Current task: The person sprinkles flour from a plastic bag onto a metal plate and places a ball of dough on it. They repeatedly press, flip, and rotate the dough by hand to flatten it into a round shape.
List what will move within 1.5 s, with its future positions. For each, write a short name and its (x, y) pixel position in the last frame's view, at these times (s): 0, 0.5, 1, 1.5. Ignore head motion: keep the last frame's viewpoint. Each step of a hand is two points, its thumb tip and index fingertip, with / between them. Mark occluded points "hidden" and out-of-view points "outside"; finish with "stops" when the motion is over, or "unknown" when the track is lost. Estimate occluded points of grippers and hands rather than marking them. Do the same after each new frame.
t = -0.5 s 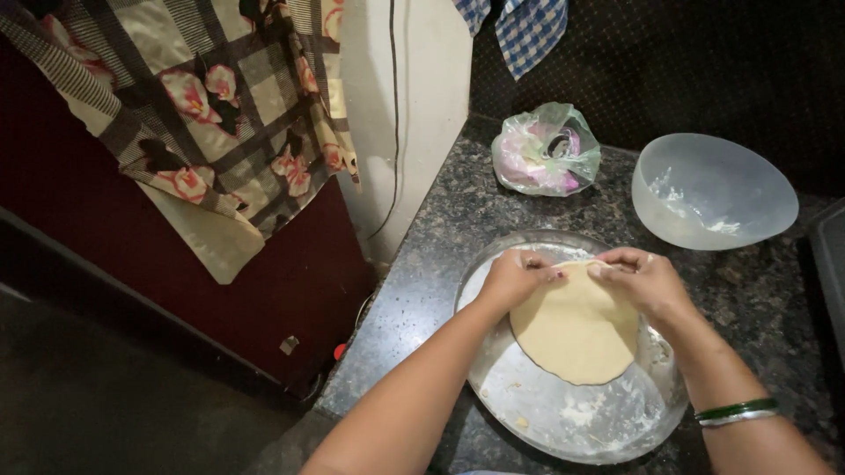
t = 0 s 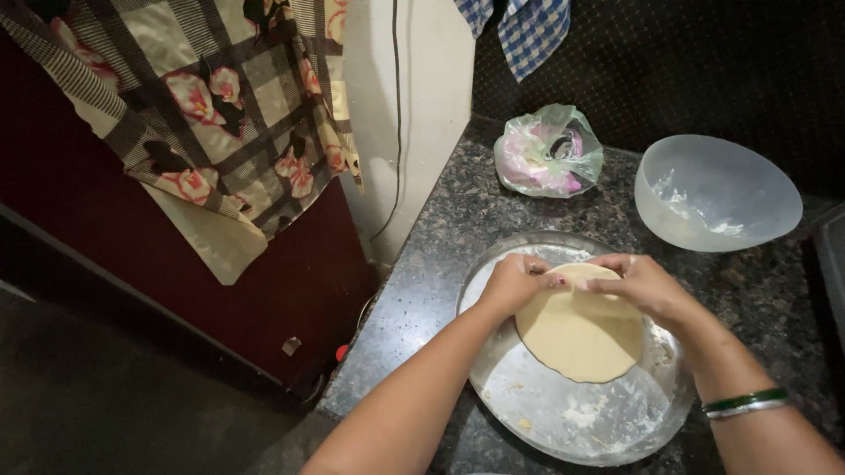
left hand: (562, 283)/(553, 277) (551, 289)/(546, 281) (540, 284)/(539, 274) (535, 299)/(533, 272)
right hand: (586, 287)/(584, 273) (591, 272)/(591, 265) (597, 304)/(603, 272) (592, 324)/(597, 290)

